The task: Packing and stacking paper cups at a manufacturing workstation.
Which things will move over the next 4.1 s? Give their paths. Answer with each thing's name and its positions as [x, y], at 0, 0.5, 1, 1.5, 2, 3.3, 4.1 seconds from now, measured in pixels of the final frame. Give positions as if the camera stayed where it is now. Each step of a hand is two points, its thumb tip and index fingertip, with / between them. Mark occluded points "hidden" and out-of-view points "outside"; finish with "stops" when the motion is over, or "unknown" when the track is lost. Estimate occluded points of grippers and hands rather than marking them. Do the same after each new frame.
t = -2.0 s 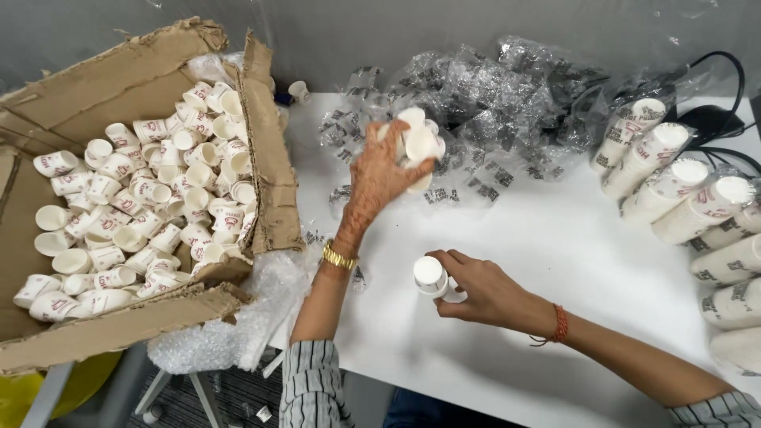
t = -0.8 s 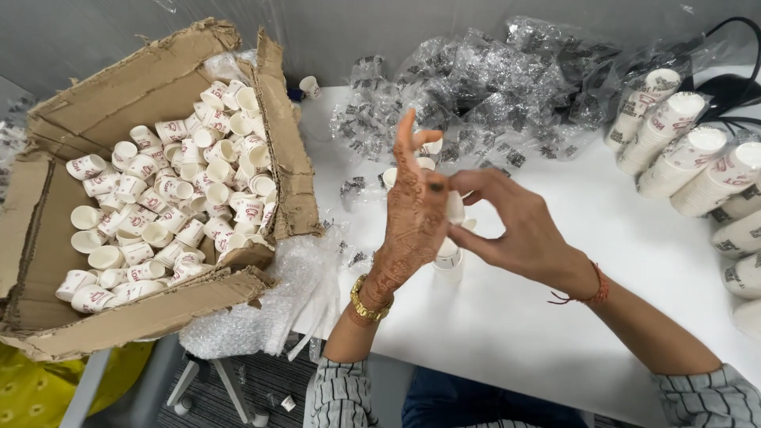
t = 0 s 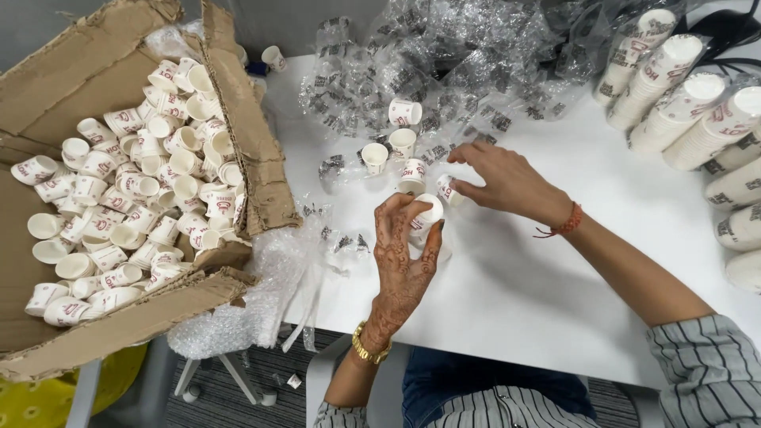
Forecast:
stack of white paper cups: [430, 240] [426, 235] [423, 240] [432, 224] [439, 226] stops
clear printed plastic sleeve: hidden [475, 124] [475, 124] [482, 120] [491, 115] [541, 124] [545, 194]
white paper cup with red logo: [449, 189] [444, 173] [426, 225] [432, 223] [438, 218] hidden hidden
left hand: [439, 230]/[431, 206] [454, 239]/[411, 208] [452, 255]/[413, 208] [444, 255]/[422, 223] [427, 258]/[407, 219] [535, 183]/[538, 169] [595, 226]/[605, 218]
right hand: [451, 185]/[454, 161] [443, 201]/[435, 167] [443, 239]/[436, 211] [484, 137]/[492, 121] [472, 130]/[478, 118] [576, 268]/[567, 212] [445, 333]/[435, 276]

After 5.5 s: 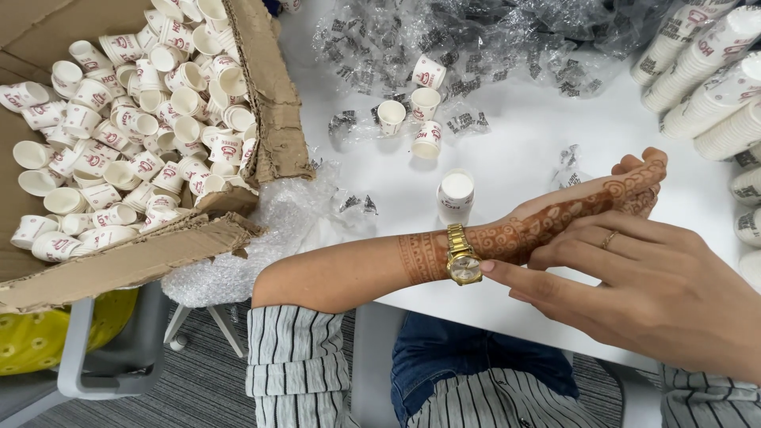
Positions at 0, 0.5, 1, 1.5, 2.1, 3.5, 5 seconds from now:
clear printed plastic sleeve: [570, 169] [564, 169] [563, 171] [563, 169] [567, 171] [497, 94] [461, 136]
left hand: [533, 173]/[543, 163] [519, 185]/[527, 177] [512, 188]/[521, 179] [508, 189]/[517, 179] [586, 180]/[605, 163] [472, 162]/[455, 144] [430, 194]/[437, 183]
right hand: [538, 306]/[496, 265] [544, 302]/[496, 265] [549, 298]/[499, 269] [545, 312]/[505, 285] [540, 324]/[487, 286] [503, 150]/[519, 130] [493, 163]/[489, 166]

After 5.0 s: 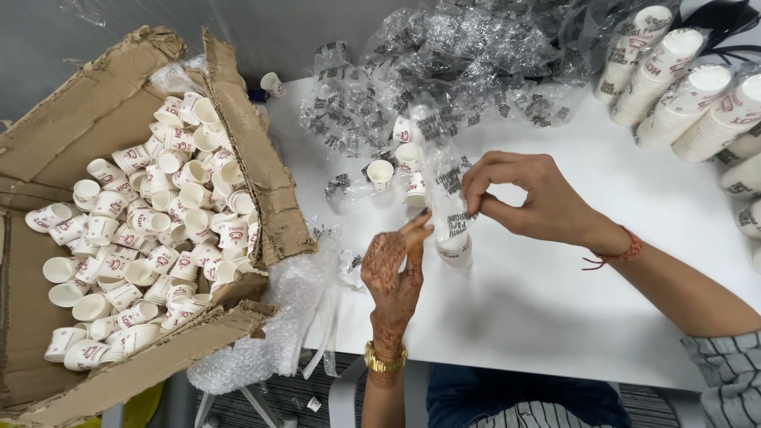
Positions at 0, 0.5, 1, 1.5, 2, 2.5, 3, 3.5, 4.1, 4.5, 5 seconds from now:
stack of white paper cups: [453, 241] [453, 241] [448, 241] [482, 239] [495, 231] [496, 224] [507, 230] [519, 216] [502, 219] [493, 232] [760, 32]
clear printed plastic sleeve: [442, 178] [482, 209] [453, 235] [481, 235] [489, 224] [484, 220] [477, 230] [476, 213] [473, 222] [472, 234] [727, 38]
left hand: [423, 235]/[428, 224] [431, 265]/[432, 263] [433, 267]/[432, 255] [447, 209]/[431, 185] [448, 216]/[445, 199] [465, 207]/[462, 185] [492, 248]/[499, 225] [498, 248]/[494, 218] [488, 228]/[452, 196] [439, 226]/[459, 217] [555, 162]/[564, 143]
right hand: [476, 199]/[473, 203] [480, 254]/[484, 249] [479, 266]/[477, 259] [528, 193]/[521, 186] [528, 206]/[533, 192] [495, 235]/[487, 217] [502, 247]/[491, 211] [521, 227]/[518, 221] [521, 272]/[508, 215] [517, 267]/[511, 209] [712, 74]/outside

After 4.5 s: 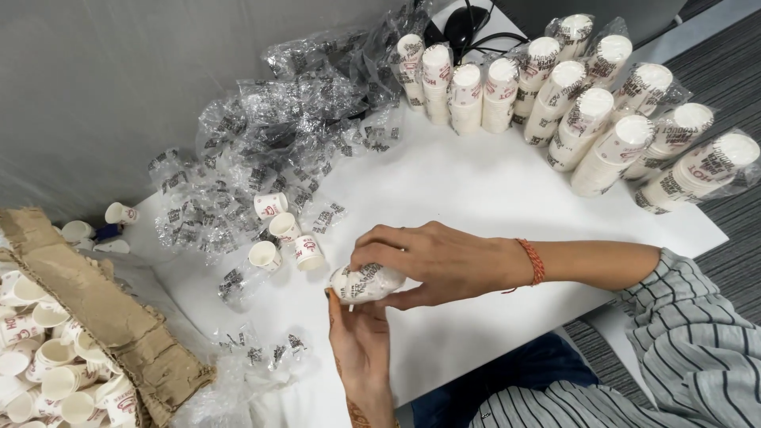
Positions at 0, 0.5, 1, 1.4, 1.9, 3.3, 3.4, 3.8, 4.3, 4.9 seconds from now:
stack of white paper cups: [366, 283] [435, 85] [404, 115] [382, 109] [373, 92] [386, 103] stops
clear printed plastic sleeve: [366, 283] [437, 82] [405, 113] [383, 106] [374, 91] [386, 100] stops
left hand: [328, 295]/[345, 276] [398, 195]/[398, 177] [364, 139]/[374, 112] [351, 133]/[343, 107] [372, 135]/[350, 106] [412, 152]/[387, 141] [412, 153]/[389, 144] [436, 149]/[421, 145] [456, 159]/[441, 149] [463, 161]/[442, 152]
right hand: [390, 308]/[358, 264] [421, 121]/[448, 50] [398, 130]/[401, 73] [374, 125]/[374, 85] [374, 112]/[366, 67] [453, 73]/[460, 29] [459, 69]/[467, 25] [471, 62]/[485, 24] [461, 87]/[473, 51] [483, 109]/[482, 73]

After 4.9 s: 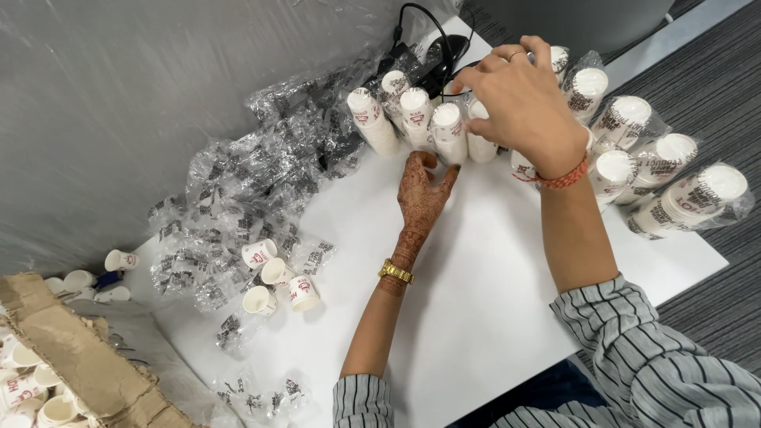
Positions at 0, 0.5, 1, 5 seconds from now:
left hand: [455, 170]/[434, 164] [456, 157]/[445, 165] [452, 180]/[442, 181] [315, 310]/[280, 300]
right hand: [465, 121]/[459, 85] [474, 118]/[459, 90] [537, 65]/[551, 19] unknown

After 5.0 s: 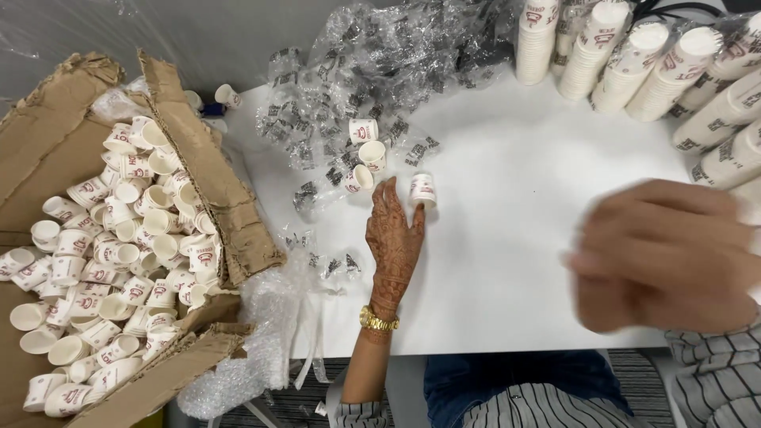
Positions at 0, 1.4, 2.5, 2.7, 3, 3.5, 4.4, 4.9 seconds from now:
white paper cup with red logo: [422, 190] [446, 247] [446, 247] [446, 247] [446, 247] [446, 247] [446, 247] hidden
white paper cup with red logo: [359, 180] [440, 232] [445, 234] [445, 234] hidden hidden hidden hidden
white paper cup with red logo: [372, 156] [372, 156] [371, 161] [366, 170] [352, 192] [457, 245] [456, 256] hidden
white paper cup with red logo: [363, 131] [363, 131] [368, 132] [384, 130] [449, 223] hidden hidden hidden
left hand: [417, 208]/[390, 182] [450, 250]/[452, 209] [390, 180]/[374, 165] [371, 179]/[359, 172] [362, 198]/[335, 189] [460, 264]/[457, 229] [409, 289]/[364, 260] [268, 290]/[243, 308]

